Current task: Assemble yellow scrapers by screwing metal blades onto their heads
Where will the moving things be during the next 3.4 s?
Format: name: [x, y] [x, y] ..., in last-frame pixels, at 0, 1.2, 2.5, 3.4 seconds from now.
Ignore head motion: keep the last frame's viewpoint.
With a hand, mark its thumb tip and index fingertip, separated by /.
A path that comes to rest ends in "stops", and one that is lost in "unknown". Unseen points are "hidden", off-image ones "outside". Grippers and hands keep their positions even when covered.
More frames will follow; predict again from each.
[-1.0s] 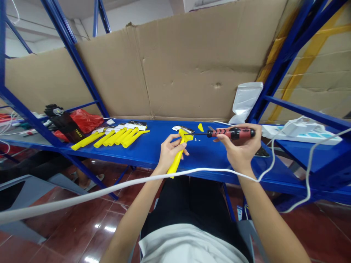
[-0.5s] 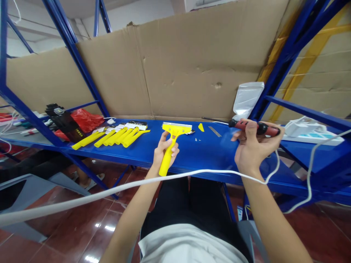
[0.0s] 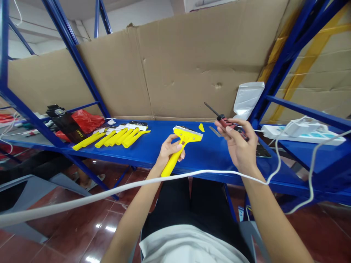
yellow scraper with metal blade: [178, 149] [184, 155] [187, 137] [180, 136]
red and black screwdriver: [228, 124] [209, 135] [231, 125] [225, 127]
left hand: [182, 146]/[180, 137] [194, 153]/[190, 143] [190, 143]/[190, 135] [179, 135]/[190, 138]
right hand: [225, 126]/[229, 122] [201, 143]/[201, 139] [221, 127]/[224, 127] [216, 129]/[215, 129]

